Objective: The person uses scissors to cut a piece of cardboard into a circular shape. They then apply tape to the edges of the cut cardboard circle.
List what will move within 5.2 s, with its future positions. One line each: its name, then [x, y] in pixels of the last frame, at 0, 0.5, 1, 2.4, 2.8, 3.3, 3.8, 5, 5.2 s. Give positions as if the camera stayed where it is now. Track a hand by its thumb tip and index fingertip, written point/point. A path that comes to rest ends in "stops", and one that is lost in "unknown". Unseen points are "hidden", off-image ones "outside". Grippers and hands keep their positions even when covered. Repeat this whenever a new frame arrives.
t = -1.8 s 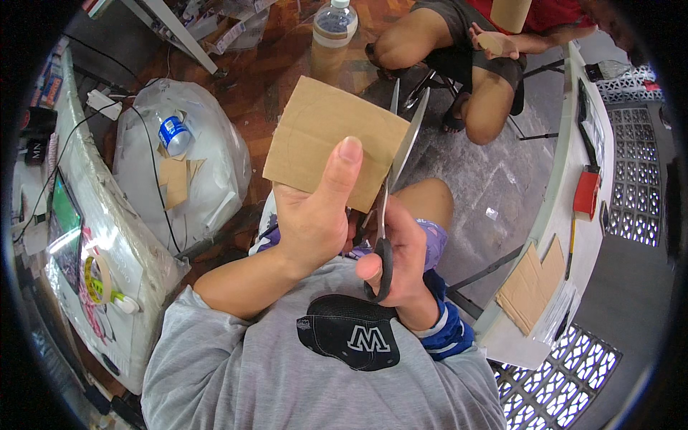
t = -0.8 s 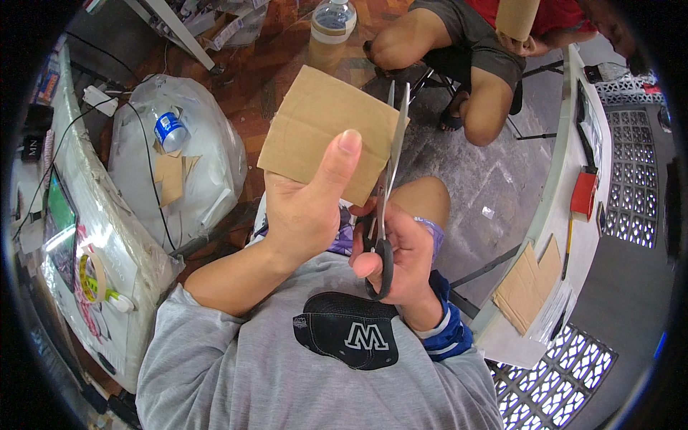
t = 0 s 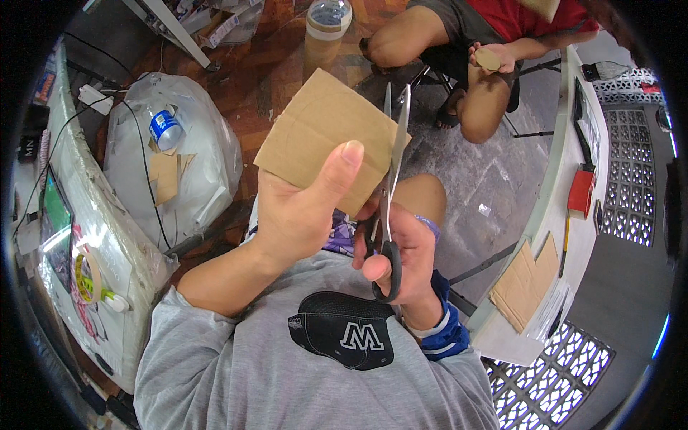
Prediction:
brown cardboard cutout: [330, 140] [330, 149] [319, 149] [150, 164] [153, 163] [152, 169] [193, 156] [255, 122] [244, 120]
large black-handled scissors: [386, 204] [387, 206] [383, 209] [186, 157] [169, 151] [170, 154] [219, 99] [322, 173] [313, 167]
left hand: [347, 150]/[358, 127] [351, 160]/[363, 139] [342, 159]/[347, 138] [151, 158]/[149, 144] [155, 160]/[152, 149] [152, 165]/[151, 155] [187, 156]/[199, 130] [265, 142]/[265, 100] [252, 134]/[262, 110]
right hand: [357, 275]/[358, 210] [373, 284]/[359, 211] [354, 280]/[359, 225] [188, 179]/[199, 180] [167, 160]/[182, 170] [172, 160]/[184, 174] [209, 131]/[215, 111] [302, 249]/[309, 191] [303, 243]/[306, 188]

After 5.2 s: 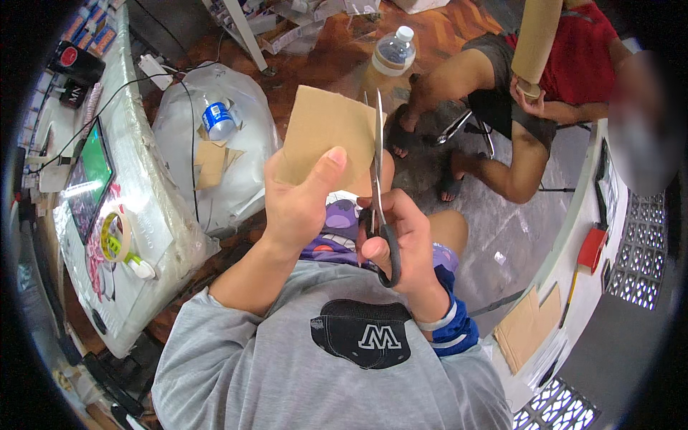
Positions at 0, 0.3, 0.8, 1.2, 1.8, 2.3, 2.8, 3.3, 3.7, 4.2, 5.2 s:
brown cardboard cutout: [328, 138] [319, 139] [324, 142] [325, 144] [321, 146] [314, 149] [318, 139] [308, 145] [307, 149] [302, 150] [291, 155]
large black-handled scissors: [376, 190] [371, 189] [374, 188] [369, 188] [370, 194] [364, 187] [364, 181] [362, 186] [362, 186] [358, 189] [346, 183]
left hand: [334, 152]/[344, 133] [324, 147]/[337, 132] [334, 154]/[347, 139] [333, 157]/[345, 142] [325, 161]/[341, 140] [320, 164]/[340, 141] [332, 147]/[345, 135] [324, 149]/[338, 136] [325, 155]/[338, 141] [318, 157]/[331, 132] [303, 175]/[312, 137]
right hand: [361, 250]/[362, 207] [353, 250]/[361, 215] [371, 245]/[365, 210] [369, 244]/[362, 209] [370, 244]/[366, 216] [368, 243]/[360, 210] [348, 238]/[357, 199] [357, 244]/[359, 207] [363, 247]/[356, 205] [356, 245]/[357, 205] [352, 242]/[348, 202]

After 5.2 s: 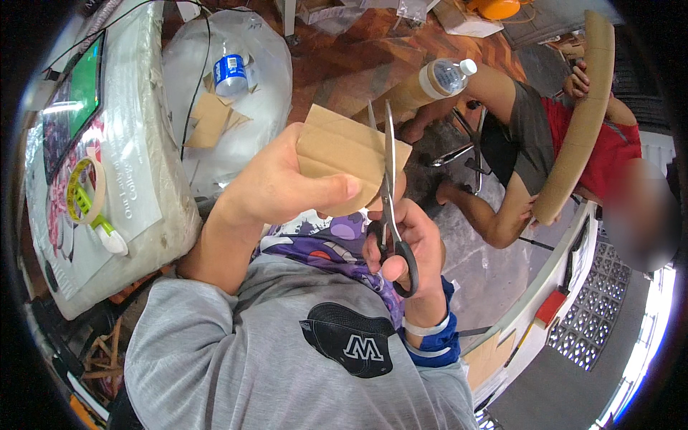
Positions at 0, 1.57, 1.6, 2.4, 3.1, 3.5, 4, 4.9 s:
brown cardboard cutout: [344, 159] [225, 99] [226, 99] [225, 101] [227, 104] [261, 120] [237, 90] [232, 94]
large black-handled scissors: [388, 206] [261, 108] [262, 107] [261, 107] [271, 109] [287, 80] [290, 114] [271, 114]
left hand: [361, 192]/[367, 145] [228, 92]/[233, 90] [230, 92]/[234, 91] [231, 94]/[234, 93] [233, 97]/[240, 95] [260, 113]/[267, 110] [226, 93]/[233, 80] [224, 92]/[230, 83]
right hand: [391, 276]/[376, 222] [258, 126]/[266, 128] [258, 124]/[265, 128] [262, 124]/[266, 126] [272, 125]/[283, 129] [267, 106]/[280, 91] [268, 146]/[282, 124] [253, 150]/[266, 130]

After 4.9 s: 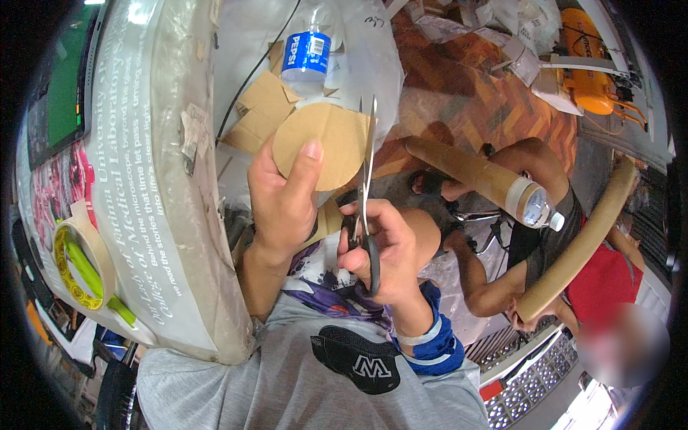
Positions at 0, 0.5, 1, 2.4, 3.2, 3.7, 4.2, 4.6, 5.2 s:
brown cardboard cutout: [319, 146] [319, 148] [317, 152] [317, 158] [304, 156] [305, 157] [298, 153] [297, 151] [312, 131]
large black-handled scissors: [362, 204] [365, 207] [366, 202] [361, 202] [353, 199] [355, 195] [355, 194] [354, 195] [403, 214]
left hand: [310, 142]/[319, 118] [308, 145]/[318, 121] [309, 145]/[319, 123] [331, 156]/[342, 148] [321, 157]/[327, 148] [318, 159]/[326, 145] [311, 155]/[322, 140] [307, 152]/[320, 138] [303, 134]/[338, 107]
right hand: [331, 263]/[344, 210] [334, 265]/[347, 212] [347, 263]/[346, 210] [341, 264]/[343, 210] [336, 257]/[340, 213] [346, 253]/[345, 212] [345, 250]/[347, 214] [343, 246]/[347, 216] [375, 237]/[386, 212]

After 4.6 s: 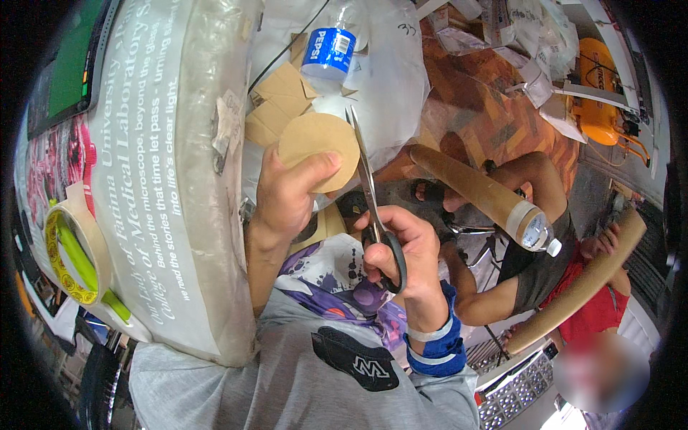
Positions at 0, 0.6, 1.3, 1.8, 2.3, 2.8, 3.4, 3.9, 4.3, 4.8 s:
brown cardboard cutout: [318, 152] [338, 134] [440, 337] [323, 256] [458, 304] [503, 316] [499, 357] [491, 395] [448, 404] [457, 371]
large black-handled scissors: [372, 204] [411, 224] [429, 339] [371, 283] [490, 299] [423, 427] [400, 425] stops
left hand: [330, 154]/[343, 141] [331, 136]/[366, 112] [448, 345]/[462, 323] [329, 257]/[358, 248] [382, 195]/[387, 166] [499, 319]/[516, 317] [513, 309]/[522, 316] [477, 385]/[495, 394] [446, 401]/[482, 420] [423, 379]/[443, 377]
right hand: [355, 254]/[360, 223] [383, 246]/[394, 221] [396, 378]/[407, 335] [349, 320]/[357, 280] [468, 329]/[490, 313] [411, 429]/[419, 427] [392, 429]/[398, 429] [477, 411]/[485, 401] [474, 415]/[471, 381] [449, 382]/[463, 352]

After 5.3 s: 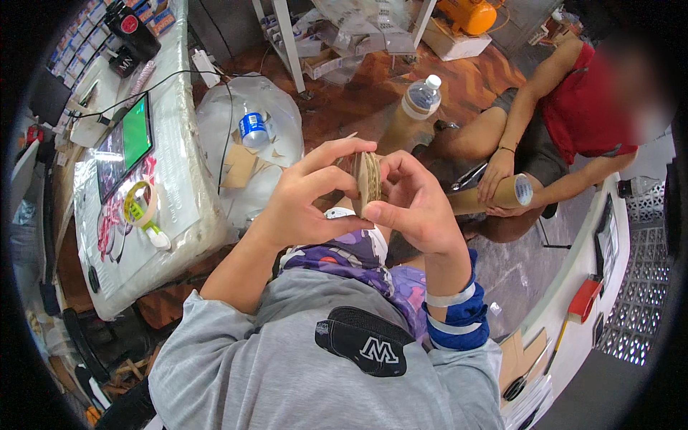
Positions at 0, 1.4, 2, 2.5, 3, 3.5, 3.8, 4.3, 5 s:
brown cardboard cutout: [368, 184] [370, 180] [377, 201] [375, 209] [360, 213] [326, 285] [216, 284] [277, 163] [416, 212]
roll of masking tape: [140, 203] [140, 203] [140, 203] [140, 203] [140, 203] [140, 203] [144, 202] [359, 153] [442, 239]
left hand: [367, 221]/[352, 196] [366, 193]/[359, 186] [355, 201]/[367, 187] [377, 218]/[364, 208] [364, 224]/[352, 219] [322, 309]/[307, 293] [218, 327]/[192, 297] [258, 204]/[252, 181] [394, 227]/[422, 183]
right hand: [367, 211]/[380, 178] [369, 212]/[389, 174] [407, 187]/[408, 174] [372, 240]/[387, 218] [356, 243]/[372, 224] [278, 175]/[282, 157] [157, 220]/[172, 207] [352, 158]/[344, 154] [416, 225]/[421, 201]

